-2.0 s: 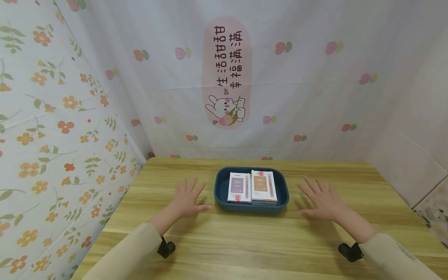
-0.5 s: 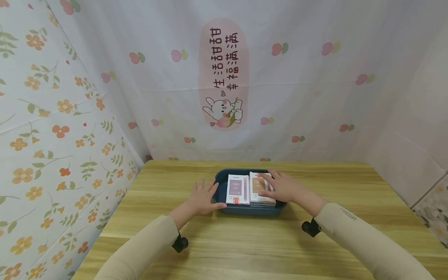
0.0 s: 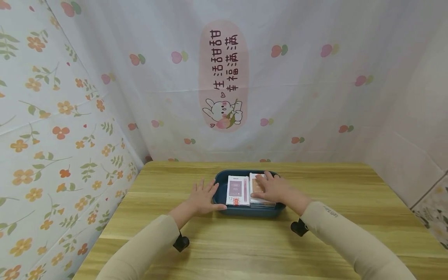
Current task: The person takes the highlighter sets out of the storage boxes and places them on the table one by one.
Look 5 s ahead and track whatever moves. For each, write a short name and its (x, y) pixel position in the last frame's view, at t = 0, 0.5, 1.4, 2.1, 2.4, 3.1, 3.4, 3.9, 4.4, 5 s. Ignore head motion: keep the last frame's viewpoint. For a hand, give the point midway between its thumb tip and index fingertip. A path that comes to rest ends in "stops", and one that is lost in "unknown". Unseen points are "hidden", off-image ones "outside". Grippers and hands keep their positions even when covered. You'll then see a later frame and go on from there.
white highlighter box with orange label: (262, 189) (262, 189) (262, 189) (262, 189) (263, 190) (263, 190) (263, 189) (265, 188) (269, 187) (285, 191)
right hand: (256, 187) (253, 187) (254, 187) (255, 185) (255, 186) (255, 186) (256, 186) (259, 183) (262, 180) (279, 185)

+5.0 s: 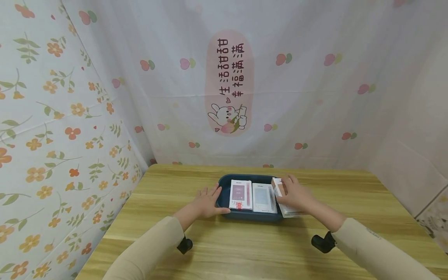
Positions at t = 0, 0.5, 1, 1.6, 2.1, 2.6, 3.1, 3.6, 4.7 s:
white highlighter box with orange label: (288, 195) (306, 202) (314, 222) (313, 239) (309, 246) (307, 248) (304, 251) (303, 251) (307, 248)
right hand: (282, 190) (298, 196) (307, 215) (300, 233) (295, 238) (294, 244) (293, 247) (291, 246) (295, 244)

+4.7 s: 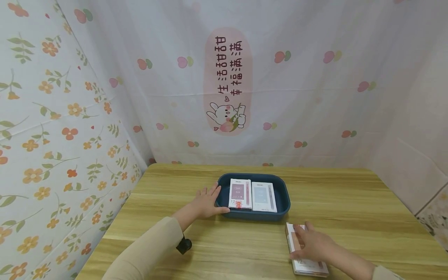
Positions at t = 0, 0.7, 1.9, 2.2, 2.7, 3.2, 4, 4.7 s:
right hand: (294, 243) (295, 242) (296, 235) (297, 225) (291, 211) (282, 200) (267, 194) (260, 191)

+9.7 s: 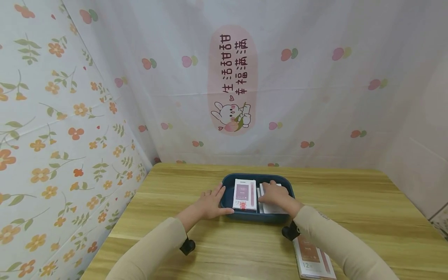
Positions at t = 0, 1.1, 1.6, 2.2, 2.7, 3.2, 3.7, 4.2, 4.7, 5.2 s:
white highlighter box with light blue label: (273, 198) (275, 196) (280, 211) (278, 249) (278, 257) (277, 258) (277, 258) (277, 257) (279, 255) (282, 252)
right hand: (264, 193) (265, 187) (266, 202) (262, 241) (263, 253) (263, 254) (264, 265) (265, 275) (267, 269) (268, 262)

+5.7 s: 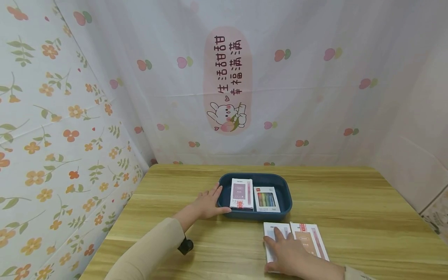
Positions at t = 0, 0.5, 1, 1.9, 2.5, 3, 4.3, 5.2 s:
right hand: (267, 256) (267, 256) (267, 255) (266, 256) (267, 256) (267, 254) (269, 232) (265, 210)

